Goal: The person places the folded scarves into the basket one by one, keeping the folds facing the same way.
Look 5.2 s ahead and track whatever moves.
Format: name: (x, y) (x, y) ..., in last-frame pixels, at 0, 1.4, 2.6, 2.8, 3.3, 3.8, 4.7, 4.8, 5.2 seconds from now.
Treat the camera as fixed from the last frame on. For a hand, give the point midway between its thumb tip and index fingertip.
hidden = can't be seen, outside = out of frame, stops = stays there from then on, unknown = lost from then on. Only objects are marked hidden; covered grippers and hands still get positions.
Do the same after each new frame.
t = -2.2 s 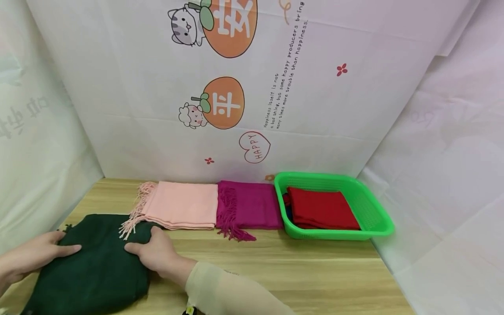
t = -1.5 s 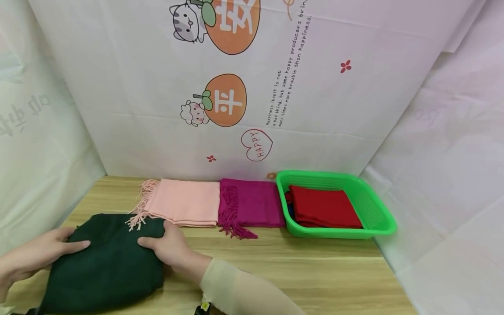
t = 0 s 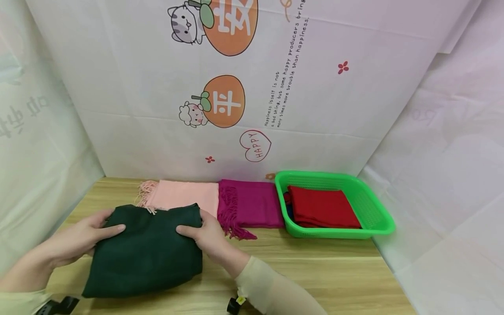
dark green scarf: (147, 249) (191, 231) (229, 220) (236, 218) (250, 214) (258, 208) (290, 203) (292, 204) (295, 205)
left hand: (129, 220) (170, 210) (207, 204) (214, 204) (230, 203) (238, 196) (277, 203) (280, 204) (288, 207)
right hand: (184, 222) (221, 211) (250, 195) (255, 193) (266, 188) (271, 178) (293, 180) (294, 180) (297, 182)

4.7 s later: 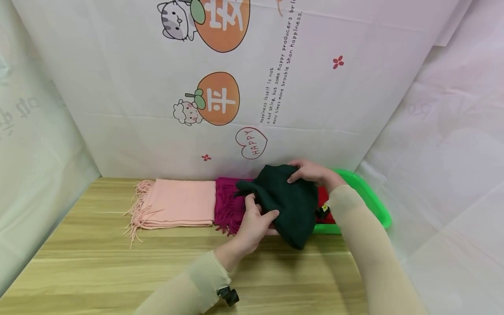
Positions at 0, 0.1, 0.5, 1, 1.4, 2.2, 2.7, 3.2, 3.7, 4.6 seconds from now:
left hand: (273, 200) (276, 201) (284, 204) (281, 207) (282, 209) (282, 209) (281, 211) (270, 208) (263, 193) (276, 191)
right hand: (289, 177) (291, 177) (294, 179) (300, 180) (310, 186) (323, 207) (315, 198) (324, 190) (326, 189) (328, 188)

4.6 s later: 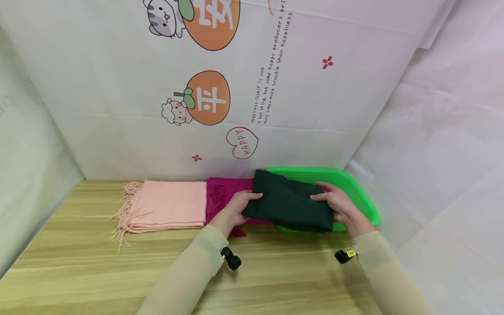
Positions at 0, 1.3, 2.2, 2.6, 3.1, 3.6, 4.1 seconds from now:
dark green scarf: (288, 201) (310, 190) (312, 197) (313, 197) (314, 200) stops
left hand: (268, 191) (287, 185) (301, 202) (297, 212) (294, 219) (295, 228) (291, 228)
right hand: (319, 187) (331, 172) (342, 191) (345, 196) (345, 199) stops

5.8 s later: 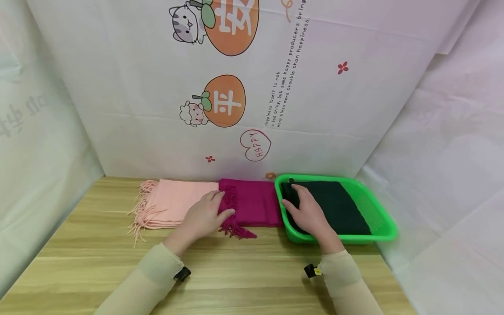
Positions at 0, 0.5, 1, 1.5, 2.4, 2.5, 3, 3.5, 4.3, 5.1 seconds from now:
left hand: (233, 201) (212, 194) (192, 191) (180, 188) (166, 198) (165, 200) (165, 205) (164, 207) stops
right hand: (293, 192) (271, 192) (247, 195) (232, 199) (217, 207) (216, 207) (215, 210) (214, 212) (213, 213) (211, 206)

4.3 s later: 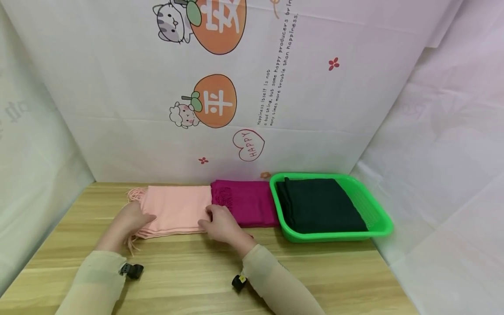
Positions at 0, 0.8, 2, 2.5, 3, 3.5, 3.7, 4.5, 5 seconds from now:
light pink fringed scarf: (172, 210) (172, 209) (170, 211) (168, 213) (167, 214) (167, 214) (166, 214) (171, 214) (186, 210)
left hand: (151, 213) (153, 210) (149, 209) (150, 208) (152, 205) (149, 207) (150, 206) (158, 200) (174, 194)
right hand: (207, 215) (205, 208) (203, 205) (198, 208) (198, 202) (197, 202) (196, 202) (200, 201) (213, 197)

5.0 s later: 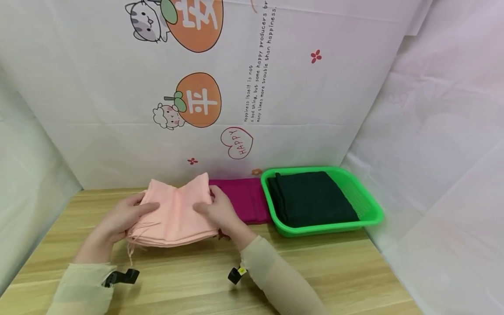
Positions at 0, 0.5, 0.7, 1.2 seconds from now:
light pink fringed scarf: (175, 213) (199, 208) (211, 206) (243, 201)
left hand: (163, 197) (183, 194) (193, 194) (227, 192)
right hand: (202, 197) (227, 191) (239, 189) (270, 184)

